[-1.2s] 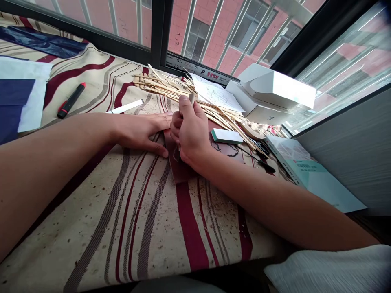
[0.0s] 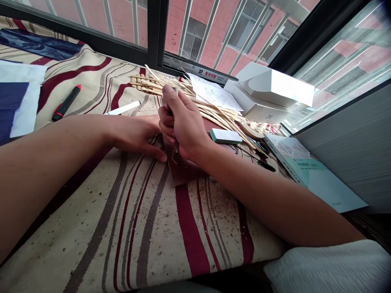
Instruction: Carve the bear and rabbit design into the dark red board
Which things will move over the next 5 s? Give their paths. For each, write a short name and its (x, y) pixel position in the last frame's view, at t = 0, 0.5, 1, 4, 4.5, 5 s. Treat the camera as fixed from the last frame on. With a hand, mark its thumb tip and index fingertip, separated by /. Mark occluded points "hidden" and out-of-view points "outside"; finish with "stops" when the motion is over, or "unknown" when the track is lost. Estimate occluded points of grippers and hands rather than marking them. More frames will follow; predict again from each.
metal carving knife: (172, 122) (166, 123) (163, 124) (161, 126) (170, 127) (171, 130)
right hand: (157, 66)/(172, 106) (146, 76)/(163, 110) (141, 79)/(158, 115) (138, 63)/(161, 124) (149, 74)/(166, 121) (149, 83)/(168, 124)

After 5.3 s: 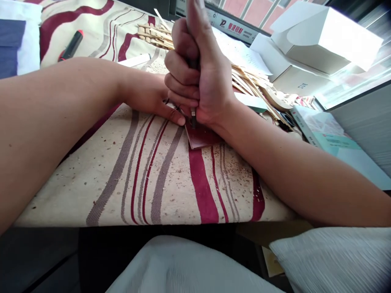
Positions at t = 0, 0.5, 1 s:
left hand: (185, 123)/(187, 118) (179, 122)/(177, 121) (182, 123)/(178, 120)
right hand: outside/(197, 56) outside/(195, 56) (204, 2)/(203, 48)

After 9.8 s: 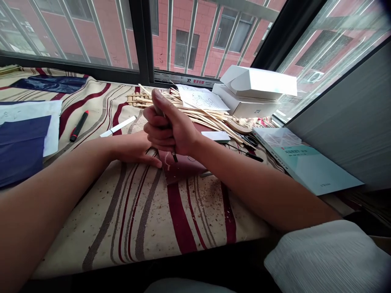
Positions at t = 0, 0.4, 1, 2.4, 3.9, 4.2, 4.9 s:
dark red carving board: (188, 158) (190, 158) (182, 148) (182, 144) stops
metal carving knife: (166, 128) (171, 121) (179, 118) (131, 126) (134, 124) (129, 126) (130, 125)
white and green sharpening stone: (216, 137) (216, 137) (206, 138) (213, 143) stops
left hand: (161, 160)/(161, 158) (178, 181)/(176, 163) (163, 173)/(173, 140) (145, 165)/(153, 141) (147, 166)/(155, 141) (147, 165)/(154, 144) (148, 166)/(151, 145)
right hand: (145, 88)/(163, 125) (149, 70)/(169, 115) (173, 121)/(178, 127) (94, 92)/(123, 115) (105, 87)/(128, 115) (97, 91)/(122, 120) (93, 93)/(125, 118)

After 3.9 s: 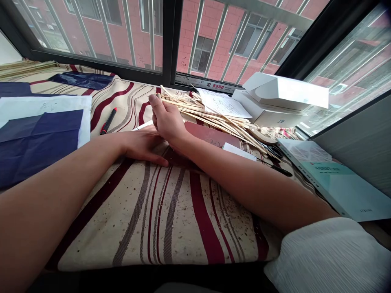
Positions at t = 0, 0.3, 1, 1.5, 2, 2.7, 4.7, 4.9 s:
metal carving knife: (162, 124) (159, 125) (160, 124) (155, 128) (157, 127) (166, 121) (183, 114) (174, 117)
left hand: (169, 166)/(174, 142) (169, 165)/(173, 145) (170, 167)/(169, 146) (169, 163)/(171, 144) (170, 164)/(174, 143) (171, 161)/(174, 149) (173, 159)/(173, 145) (174, 158)/(173, 149)
right hand: (141, 86)/(158, 114) (135, 89)/(154, 119) (131, 90)/(155, 117) (124, 94)/(150, 121) (130, 94)/(151, 122) (143, 83)/(161, 113) (179, 69)/(181, 101) (160, 76)/(171, 109)

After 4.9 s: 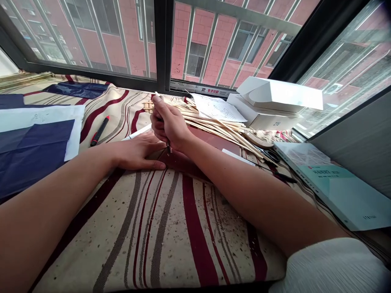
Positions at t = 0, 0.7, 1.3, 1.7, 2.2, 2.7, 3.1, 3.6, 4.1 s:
dark red carving board: (202, 154) (202, 154) (201, 158) (200, 159) (203, 175) (204, 172) (207, 171) stops
metal carving knife: (163, 126) (184, 124) (196, 123) (196, 127) (193, 123) (205, 135) stops
white and green sharpening stone: (238, 157) (238, 157) (232, 162) (227, 161) (222, 157) (226, 148) stops
thin metal file with black handle: hidden hidden (244, 197) (244, 197) (244, 197) (244, 197) (258, 202) (285, 235) (227, 230)
left hand: (167, 167)/(168, 156) (166, 167)/(170, 148) (158, 160)/(163, 157) (164, 168)/(166, 155) (171, 186)/(188, 157) (172, 180)/(187, 151) (175, 166)/(190, 152) (192, 160)/(195, 149) (192, 161)/(195, 149)

